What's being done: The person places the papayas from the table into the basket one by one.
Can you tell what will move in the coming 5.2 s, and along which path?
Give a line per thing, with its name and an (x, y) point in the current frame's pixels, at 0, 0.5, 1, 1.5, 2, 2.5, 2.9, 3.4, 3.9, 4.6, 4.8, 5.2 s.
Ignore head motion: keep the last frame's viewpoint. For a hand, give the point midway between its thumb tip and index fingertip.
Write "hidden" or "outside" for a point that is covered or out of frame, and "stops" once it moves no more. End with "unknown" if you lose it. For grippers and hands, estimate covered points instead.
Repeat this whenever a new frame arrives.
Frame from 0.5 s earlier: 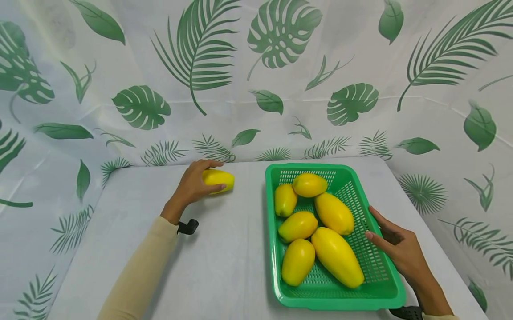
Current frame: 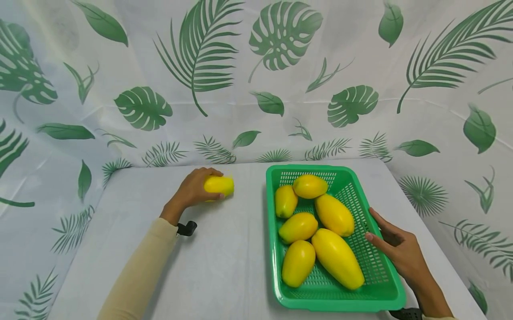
yellow papaya: (218, 186) (219, 190) (225, 188) (234, 186) (247, 191) (266, 201) (278, 207) (291, 211) (302, 211) (311, 209) stops
left hand: (231, 185) (232, 191) (238, 188) (248, 187) (262, 191) (279, 202) (292, 208) (304, 212) (316, 211) (325, 210) (326, 209) (327, 205)

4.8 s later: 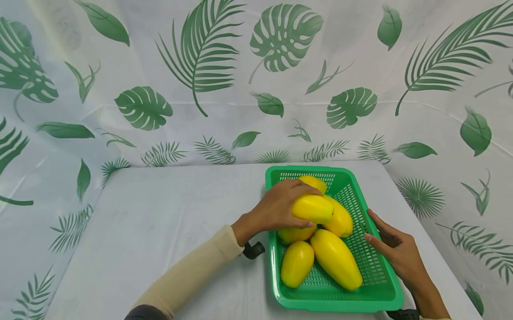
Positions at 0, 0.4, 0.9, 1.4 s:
left hand: (325, 209) (326, 206) (320, 204) (306, 199)

